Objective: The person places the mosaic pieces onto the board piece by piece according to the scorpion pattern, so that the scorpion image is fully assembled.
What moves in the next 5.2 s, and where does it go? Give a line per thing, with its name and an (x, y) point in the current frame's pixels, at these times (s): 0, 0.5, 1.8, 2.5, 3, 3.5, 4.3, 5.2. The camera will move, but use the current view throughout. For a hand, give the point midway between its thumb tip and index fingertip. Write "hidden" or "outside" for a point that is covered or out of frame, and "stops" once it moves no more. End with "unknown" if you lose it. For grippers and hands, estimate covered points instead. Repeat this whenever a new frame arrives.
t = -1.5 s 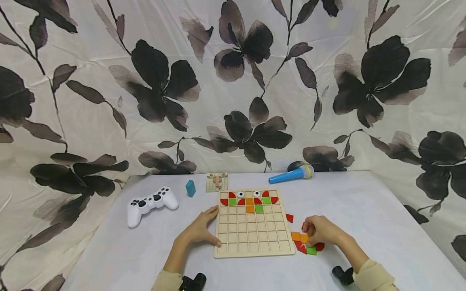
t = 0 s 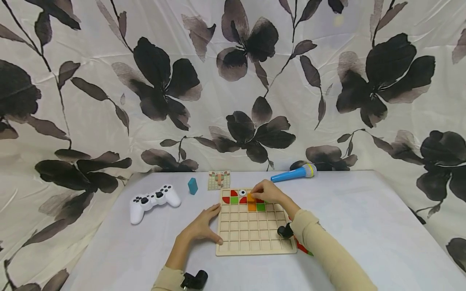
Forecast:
orange square tile: (251, 198) (244, 202) (244, 210) (244, 210) (244, 210) (244, 209) (255, 215) (253, 217)
right hand: (244, 194) (239, 199) (281, 212) (263, 206) (238, 208) (238, 209) (249, 211) (269, 207)

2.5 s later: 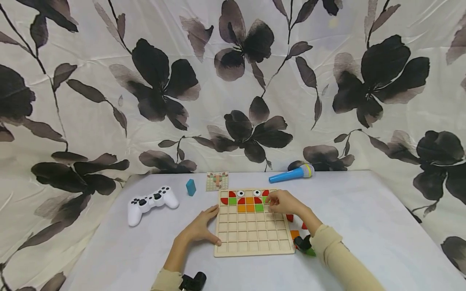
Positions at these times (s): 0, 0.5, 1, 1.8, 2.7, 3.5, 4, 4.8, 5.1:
orange square tile: (242, 209) (242, 209) (241, 208) (253, 213) stops
green square tile: (311, 252) (311, 252) (311, 252) (311, 252) (311, 252) (311, 252) (311, 248) (250, 202) (242, 204)
right hand: (261, 205) (236, 207) (236, 208) (246, 210) (266, 206) (305, 239) (303, 248) (245, 201) (235, 201)

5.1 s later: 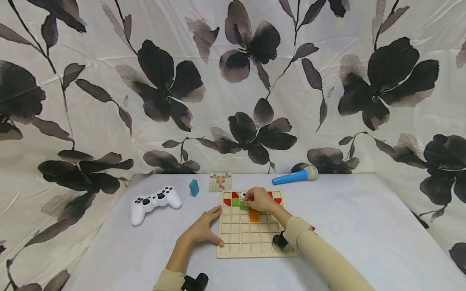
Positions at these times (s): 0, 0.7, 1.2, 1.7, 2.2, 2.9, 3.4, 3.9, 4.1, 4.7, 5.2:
red quarter-circle tile: (313, 228) (313, 228) (313, 228) (313, 228) (313, 228) (309, 228) (307, 230) (299, 229) (298, 230) (296, 229) (288, 210)
right hand: (238, 202) (239, 209) (277, 201) (309, 218) (304, 227) (301, 229) (301, 230) (295, 231) (292, 231) (289, 229) (280, 209)

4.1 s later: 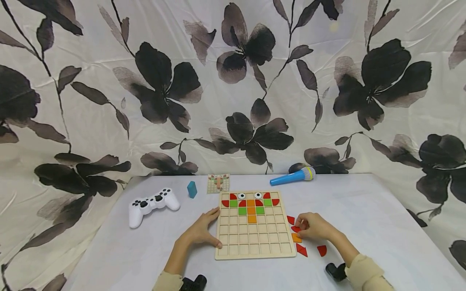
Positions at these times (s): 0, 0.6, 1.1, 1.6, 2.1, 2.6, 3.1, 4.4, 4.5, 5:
red quarter-circle tile: (296, 230) (294, 229) (285, 210) (262, 209) (259, 216) (259, 218) stops
right hand: (289, 231) (287, 229) (278, 209) (256, 205) (252, 211) (252, 213) (253, 213) (256, 215) (259, 212) (284, 213)

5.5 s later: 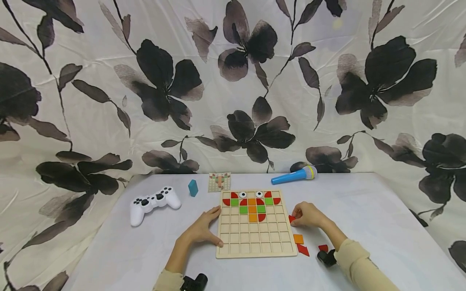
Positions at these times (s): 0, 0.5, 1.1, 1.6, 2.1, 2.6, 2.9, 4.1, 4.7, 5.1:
red quarter-circle tile: (292, 218) (289, 206) (249, 208) (242, 214) (242, 217) (243, 219) stops
right hand: (285, 220) (279, 206) (243, 205) (236, 212) (236, 216) (234, 217) (236, 216) (288, 232) (292, 240) (290, 236)

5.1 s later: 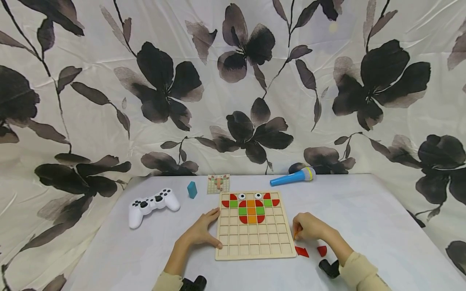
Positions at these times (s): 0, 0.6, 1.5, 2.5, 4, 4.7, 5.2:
orange square tile: (296, 235) (257, 219) (252, 226) stops
red quarter-circle tile: (322, 251) (322, 251) (322, 251) (322, 251) (322, 251) (322, 248) (312, 232)
right hand: (287, 235) (250, 214) (244, 224) (245, 226) (298, 239) (311, 249) (301, 234)

